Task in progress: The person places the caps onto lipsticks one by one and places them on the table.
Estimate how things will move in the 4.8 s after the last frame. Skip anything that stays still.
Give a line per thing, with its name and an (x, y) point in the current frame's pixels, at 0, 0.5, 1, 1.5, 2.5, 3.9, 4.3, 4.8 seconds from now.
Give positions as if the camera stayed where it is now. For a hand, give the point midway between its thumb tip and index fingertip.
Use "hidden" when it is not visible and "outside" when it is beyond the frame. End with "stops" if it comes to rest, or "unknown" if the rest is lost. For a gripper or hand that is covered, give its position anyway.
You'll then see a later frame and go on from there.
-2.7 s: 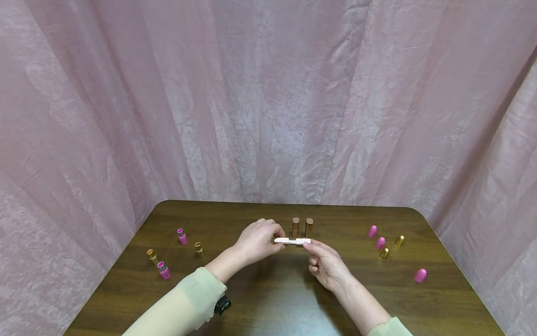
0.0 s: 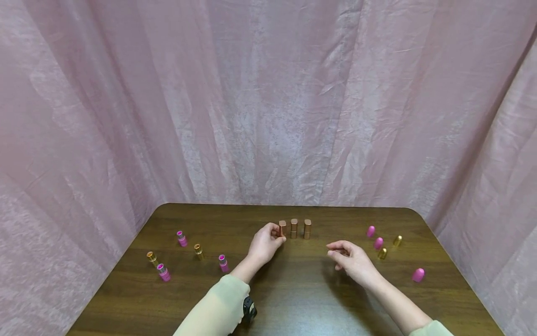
pink rounded lipstick cap: (418, 275) (418, 275) (418, 275) (418, 275) (418, 275) (417, 273) (415, 269) (389, 259)
left hand: (280, 234) (279, 232) (278, 232) (277, 228) (273, 256) (267, 292) stops
right hand: (325, 249) (326, 253) (325, 254) (326, 255) (344, 259) (412, 270) (409, 267) (385, 258)

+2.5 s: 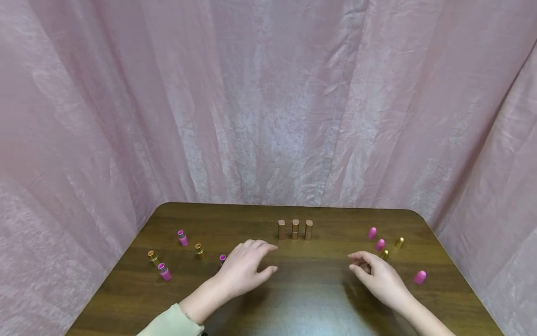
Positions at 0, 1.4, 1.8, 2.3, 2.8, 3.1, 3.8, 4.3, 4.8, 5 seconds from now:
pink rounded lipstick cap: (420, 277) (419, 275) (416, 271) (391, 261) (361, 262) (350, 263) (341, 266) stops
left hand: (274, 257) (269, 293) (268, 294) (265, 291) (259, 289) (244, 274) (219, 263) (224, 265) stops
right hand: (346, 261) (414, 273) (410, 269) (386, 260) (357, 259) (346, 260) (337, 263) stops

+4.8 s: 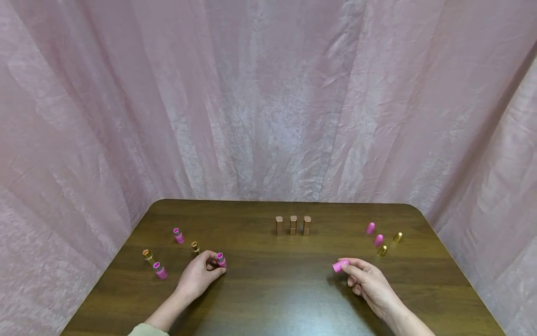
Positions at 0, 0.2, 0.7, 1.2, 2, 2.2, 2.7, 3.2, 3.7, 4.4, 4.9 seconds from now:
pink lipstick base: (222, 261) (221, 262) (221, 260) (225, 254) (247, 253) (256, 250) (274, 246) (280, 248) (284, 248) (287, 250) (288, 251)
pink rounded lipstick cap: (341, 266) (340, 267) (341, 268) (342, 265) (343, 255) (340, 252) (326, 247) (315, 248) (308, 248) (302, 249) (302, 250)
left hand: (221, 265) (221, 264) (220, 264) (222, 259) (244, 254) (253, 251) (270, 247) (275, 247) (279, 248) (284, 249) (284, 251)
right hand: (336, 263) (336, 263) (337, 264) (338, 261) (339, 253) (336, 249) (322, 245) (311, 245) (305, 247) (300, 247) (298, 249)

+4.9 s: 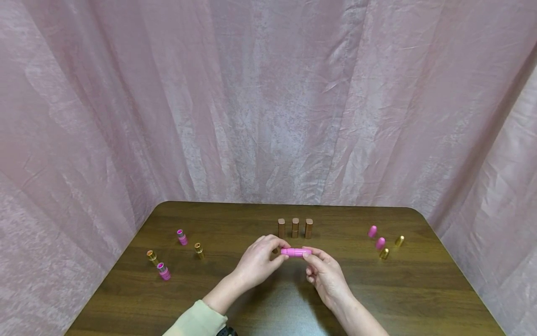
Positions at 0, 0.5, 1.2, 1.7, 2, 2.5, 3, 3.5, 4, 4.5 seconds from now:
pink lipstick base: (289, 252) (290, 253) (291, 256) (293, 260) (298, 257) (308, 250) stops
pink rounded lipstick cap: (304, 252) (303, 253) (304, 256) (303, 256) (302, 252) (309, 244) (311, 241) stops
left hand: (286, 252) (287, 253) (288, 257) (292, 261) (296, 259) (306, 251) (308, 247) (303, 249) (292, 260) (292, 281)
right hand: (300, 250) (301, 251) (299, 255) (300, 254) (313, 253) (345, 261) (349, 264) (352, 263) (365, 259) (388, 251)

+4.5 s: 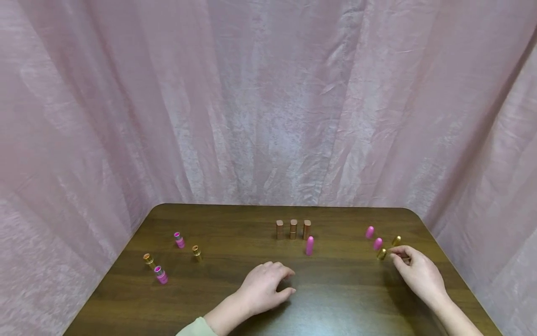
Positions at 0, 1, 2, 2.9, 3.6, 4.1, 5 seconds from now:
gold lipstick base: (197, 253) (197, 253) (197, 253) (197, 253) (197, 252) (197, 252) (226, 251)
gold rounded lipstick cap: (382, 254) (382, 253) (361, 256) (330, 265) (330, 267) (331, 267) (336, 260)
left hand: (291, 282) (312, 300) (264, 267) (195, 242) (195, 254) (197, 255) (222, 255)
right hand: (385, 251) (377, 253) (356, 253) (326, 263) (326, 265) (327, 265) (331, 258)

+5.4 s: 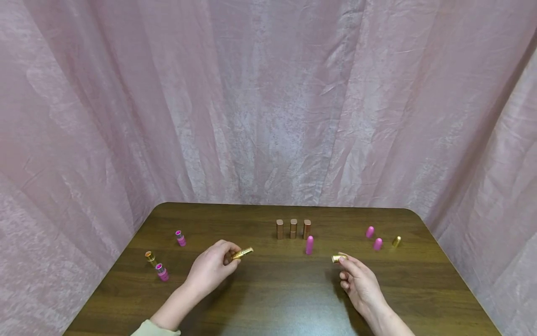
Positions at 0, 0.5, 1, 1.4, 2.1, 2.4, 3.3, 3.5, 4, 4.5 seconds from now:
gold lipstick base: (242, 254) (265, 257) (273, 258) (280, 258) (287, 259) (288, 260) (289, 260) (290, 262) (290, 262) (284, 256)
gold rounded lipstick cap: (339, 258) (327, 258) (321, 257) (317, 256) (307, 259) (305, 259) (302, 260) (302, 261) (300, 259) (289, 250)
left hand: (237, 257) (261, 260) (267, 260) (273, 259) (281, 260) (283, 261) (288, 260) (288, 261) (286, 262) (281, 258)
right hand: (336, 255) (324, 257) (319, 255) (315, 254) (305, 257) (303, 258) (300, 259) (300, 260) (298, 259) (309, 261)

